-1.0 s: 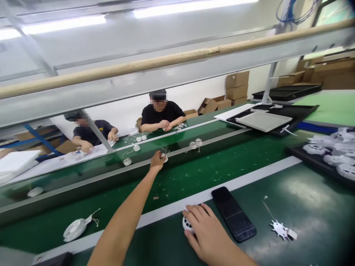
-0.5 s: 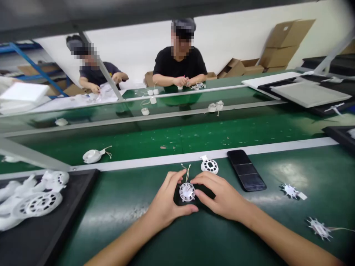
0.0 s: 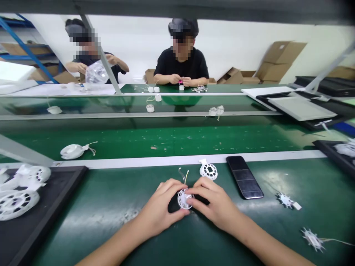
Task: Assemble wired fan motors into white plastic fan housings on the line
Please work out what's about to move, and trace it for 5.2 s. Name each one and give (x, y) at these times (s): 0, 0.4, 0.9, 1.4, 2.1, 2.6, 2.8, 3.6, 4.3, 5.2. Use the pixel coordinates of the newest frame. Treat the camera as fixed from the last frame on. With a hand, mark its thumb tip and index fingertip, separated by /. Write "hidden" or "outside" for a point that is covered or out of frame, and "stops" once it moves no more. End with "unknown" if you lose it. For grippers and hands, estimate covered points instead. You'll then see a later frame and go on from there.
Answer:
wired white fan motor: (185, 199) (187, 198) (188, 203) (190, 204) (188, 202) (186, 200) (188, 198) (125, 165) (74, 139) (74, 139)
white plastic fan housing: (209, 171) (209, 171) (207, 174) (194, 201) (190, 200) (188, 198) (188, 196) (128, 166) (74, 139) (74, 139)
white star-shaped wired part: (286, 200) (286, 200) (286, 200) (286, 200) (286, 200) (286, 200) (286, 200) (286, 200) (236, 162) (223, 177)
left hand: (186, 210)/(189, 189) (188, 211)/(190, 189) (187, 215)/(193, 194) (189, 210)/(181, 171) (189, 211)/(180, 171) (188, 209)/(181, 170) (188, 212)/(183, 172) unknown
right hand: (190, 200)/(185, 195) (189, 198)/(185, 198) (205, 180)/(202, 166) (185, 212)/(191, 191) (192, 211)/(192, 193) (189, 206)/(192, 191) (188, 206)/(191, 192) (231, 169)/(235, 157) (252, 159)/(247, 166) (242, 169)/(233, 162)

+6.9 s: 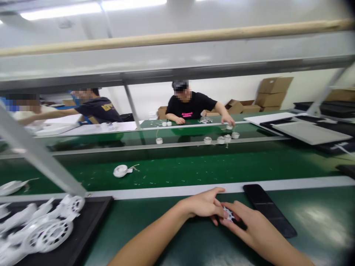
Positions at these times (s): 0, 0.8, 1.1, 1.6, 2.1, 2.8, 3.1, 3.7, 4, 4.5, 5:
white star-shaped wired part: (228, 214) hidden hidden (226, 204) (224, 199) (228, 205) (238, 201) (219, 222) stops
wired white fan motor: (159, 140) (179, 134) (218, 155) (231, 221) (228, 223) (230, 232) (219, 219) (214, 219) (212, 220) (210, 221) (214, 218)
left hand: (231, 221)/(226, 191) (179, 133)/(175, 132) (204, 164)/(203, 155) (230, 237)/(227, 217) (230, 240)/(223, 197) (233, 246)/(236, 232) (221, 236)/(220, 201) (219, 236)/(217, 195) (221, 236)/(217, 196) (222, 236)/(219, 197) (224, 237)/(221, 200)

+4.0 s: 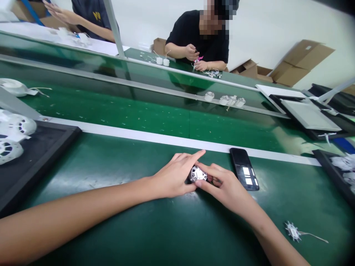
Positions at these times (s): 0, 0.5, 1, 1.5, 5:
wired white fan motor: (199, 174) (197, 175) (201, 173) (209, 173) hidden
left hand: (196, 183)/(204, 151) (197, 184)/(206, 153) (198, 184)/(208, 156) (200, 182)/(212, 161) outside
right hand: (198, 181)/(194, 163) (198, 181)/(195, 163) (208, 175)/(202, 161) (213, 173)/(212, 177) unknown

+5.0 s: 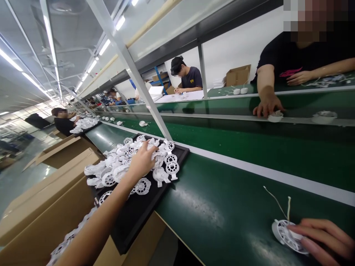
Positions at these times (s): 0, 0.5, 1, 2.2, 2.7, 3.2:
wired white fan motor: hidden (291, 234) (294, 236) (296, 234) outside (314, 264)
white plastic fan housing: hidden hidden (209, 194) outside outside (327, 265)
white plastic fan housing: hidden (181, 155) (204, 158) (216, 148) stops
white plastic fan housing: hidden hidden (198, 175) (207, 176) stops
white plastic fan housing: hidden (189, 189) (204, 206) (191, 199) stops
bunch of white fan housings: hidden (171, 165) (187, 169) (191, 163) stops
left hand: (154, 157)/(157, 150) (183, 177)/(194, 167) (209, 194)/(212, 178) (287, 241)/(284, 200) outside/(305, 226) outside/(301, 223)

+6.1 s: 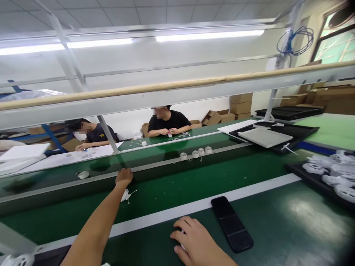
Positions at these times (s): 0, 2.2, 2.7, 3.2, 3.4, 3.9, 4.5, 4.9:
white plastic fan housing: (182, 238) (194, 231) (191, 233) (189, 236) (186, 230) (171, 262) (167, 262) (166, 264)
wired white fan motor: hidden outside outside (162, 264) (165, 261) (165, 261) (163, 261) (164, 265)

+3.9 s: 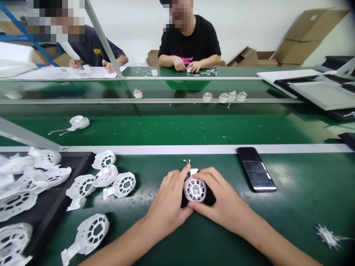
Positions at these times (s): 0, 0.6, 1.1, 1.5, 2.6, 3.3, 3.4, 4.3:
white plastic fan housing: (195, 188) (195, 189) (205, 198) (156, 123) (130, 126) stops
wired white fan motor: (195, 190) (196, 191) (208, 201) (156, 123) (130, 126) stops
white plastic fan housing: (124, 184) (124, 184) (124, 184) (124, 184) (199, 174) (216, 161) (214, 163) (216, 161)
wired white fan motor: hidden hidden (191, 90) (191, 90) hidden (200, 163) (200, 187) (196, 192)
left hand: (187, 202)/(191, 168) (190, 194)/(192, 178) (203, 197)/(196, 186) (164, 126)/(161, 120) unknown
right hand: (193, 202)/(190, 179) (190, 204)/(188, 183) (205, 194)/(193, 181) (203, 185)/(195, 168) (209, 186)/(207, 167) (221, 168)/(217, 149) (216, 174)/(211, 161) (212, 168)/(211, 153)

